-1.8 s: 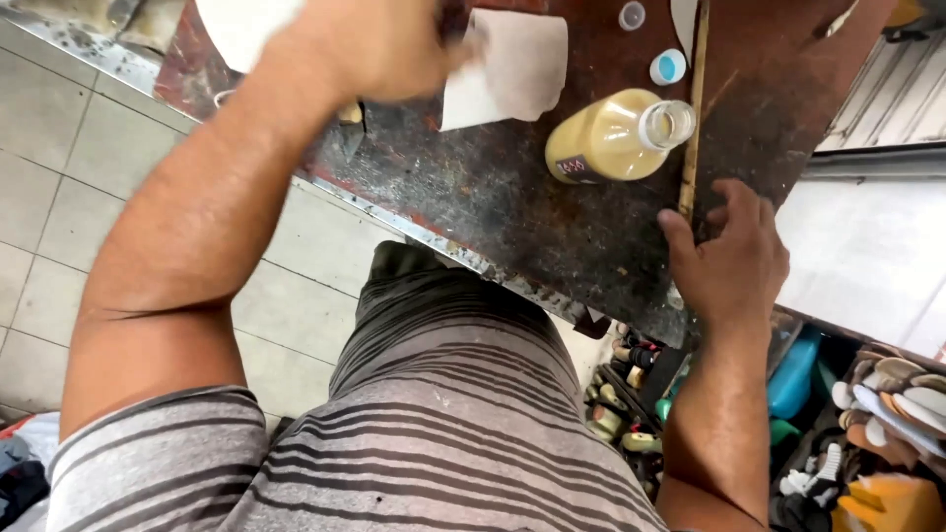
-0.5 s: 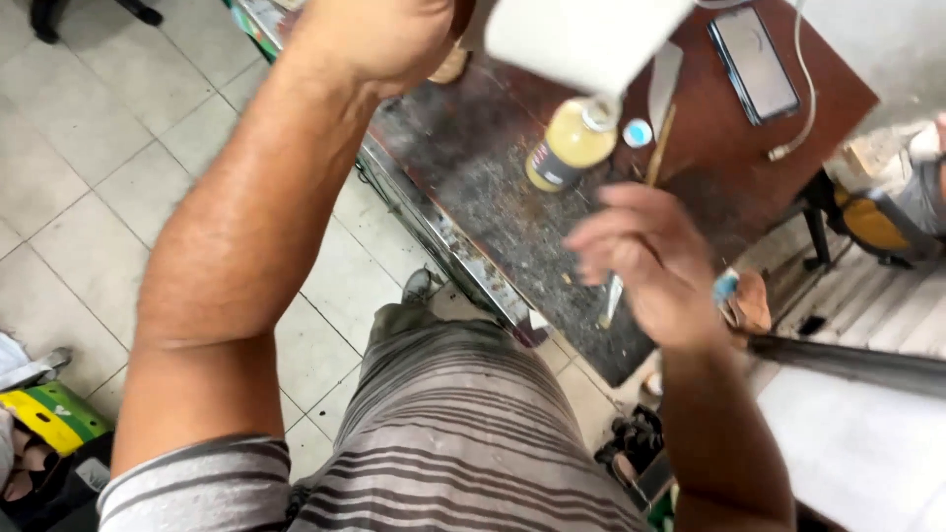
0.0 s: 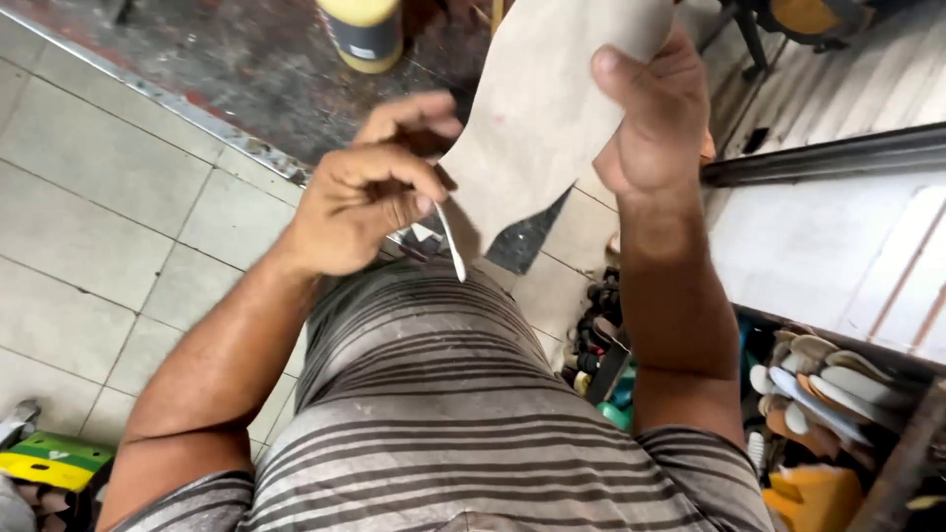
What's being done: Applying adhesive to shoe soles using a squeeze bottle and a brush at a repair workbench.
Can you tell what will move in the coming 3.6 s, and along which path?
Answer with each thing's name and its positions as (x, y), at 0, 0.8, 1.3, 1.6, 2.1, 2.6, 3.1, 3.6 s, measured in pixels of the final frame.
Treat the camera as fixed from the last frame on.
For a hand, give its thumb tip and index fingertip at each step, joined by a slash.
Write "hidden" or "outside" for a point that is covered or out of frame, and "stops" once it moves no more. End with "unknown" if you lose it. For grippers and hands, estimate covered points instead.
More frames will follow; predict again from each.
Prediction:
beige leather insole piece: (544, 118) (437, 153) outside outside stops
left hand: (441, 216)/(449, 209) (345, 221)/(299, 210) (163, 62)/(161, 8) outside outside outside outside outside
right hand: (595, 60)/(595, 11) (425, 122)/(440, 49) outside outside outside outside outside outside

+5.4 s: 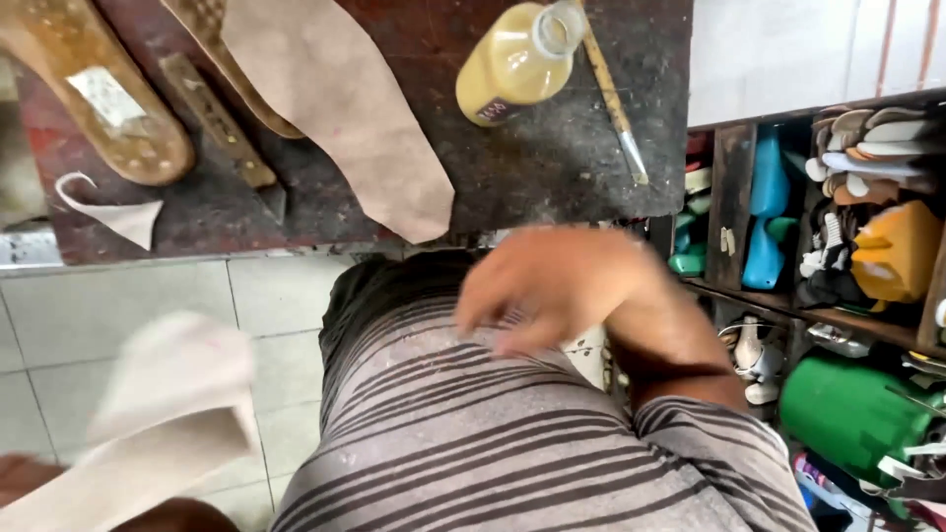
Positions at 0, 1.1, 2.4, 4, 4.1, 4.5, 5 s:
beige leather insole piece with pink dot: (148, 429) (836, 161) (810, 74) (627, 73) (605, 59) stops
bottle of yellow glue: (514, 64) (514, 64) (514, 64) (514, 64) (514, 64) (539, 72) (504, 4)
long wooden-handled brush: (606, 81) outside outside hidden outside outside outside
left hand: (72, 453)/(82, 472) (732, 10)/outside (694, 127)/(676, 70) (736, 227)/(650, 167) (716, 236)/(652, 178) (570, 76)/(487, 73) (530, 42)/outside
right hand: (473, 320)/(459, 310) (871, 178)/(864, 142) (879, 77)/(875, 76) unknown

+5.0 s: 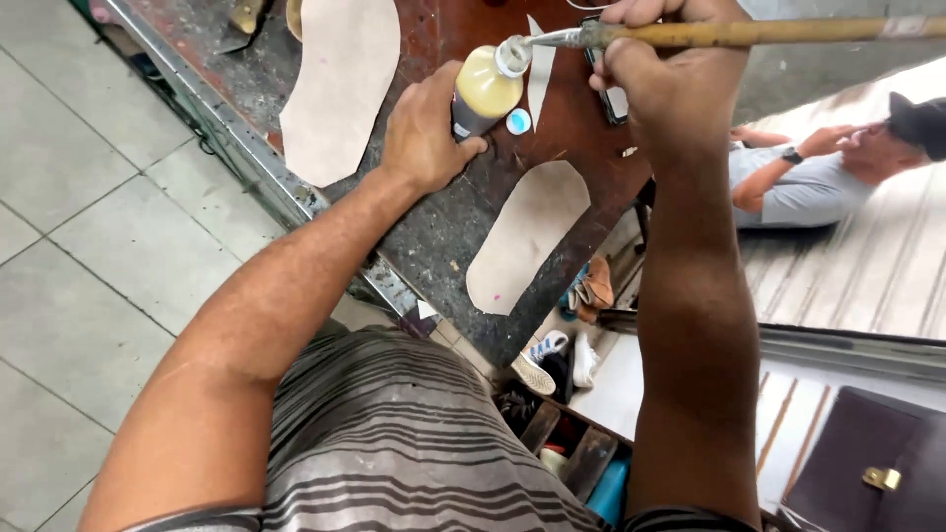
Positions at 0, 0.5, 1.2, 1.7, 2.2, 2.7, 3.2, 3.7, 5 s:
long wooden-handled brush: (746, 33) (653, 2) (585, 24) (666, 72) (737, 278) (687, 271) (715, 217) (723, 231) (730, 238)
right hand: (617, 36)/(634, 29) (603, 4)/(608, 36) (555, 50)/(539, 34) (619, 72)/(628, 62) (703, 258)/(702, 249) (578, 254)/(594, 253) (633, 201)/(650, 204) (634, 208)/(631, 209) (627, 206)/(634, 213)

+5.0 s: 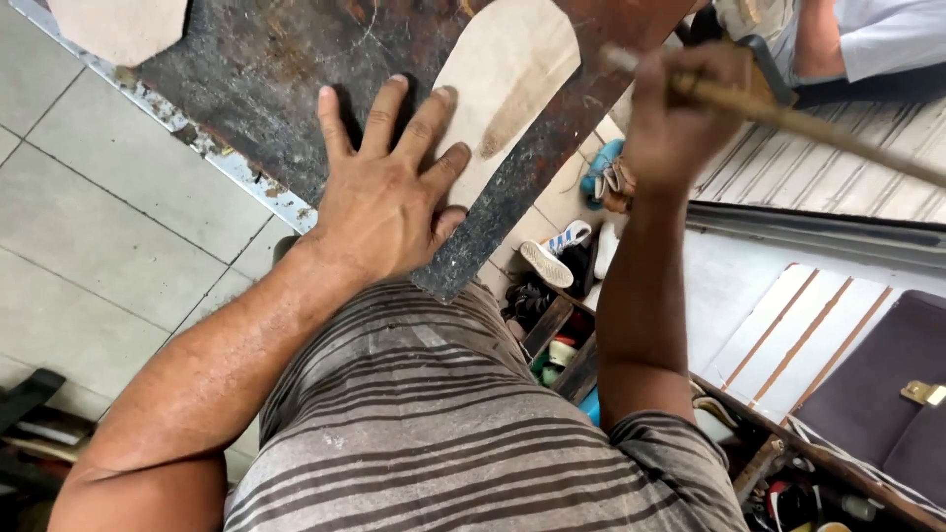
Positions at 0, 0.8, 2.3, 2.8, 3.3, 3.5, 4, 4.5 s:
long wooden-handled brush: (783, 118) (766, 36) outside outside outside outside (718, 89) (680, 205)
left hand: (470, 216)/(469, 144) (468, 217)/(470, 127) (468, 224)/(465, 78) outside outside outside outside (447, 224)/(434, 162)
right hand: (625, 67)/(636, 80) (579, 17)/(580, 25) outside outside outside outside (647, 63)/(626, 26) (538, 151)/(555, 142)

